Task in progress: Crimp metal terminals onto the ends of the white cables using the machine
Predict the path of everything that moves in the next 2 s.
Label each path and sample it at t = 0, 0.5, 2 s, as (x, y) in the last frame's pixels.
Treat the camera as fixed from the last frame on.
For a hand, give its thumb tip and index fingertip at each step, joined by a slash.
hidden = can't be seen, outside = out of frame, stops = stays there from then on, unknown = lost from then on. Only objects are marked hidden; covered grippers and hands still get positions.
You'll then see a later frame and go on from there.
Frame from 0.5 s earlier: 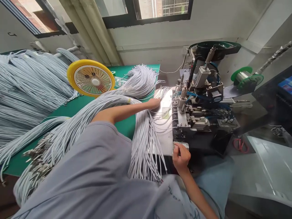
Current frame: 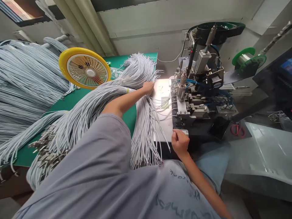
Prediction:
single white cable: (171, 130) (159, 129) (184, 120)
left hand: (153, 88)/(152, 87) (142, 124)/(136, 130) (184, 121)/(185, 125)
right hand: (175, 132)/(171, 131) (162, 131)/(162, 132) (187, 120)/(185, 122)

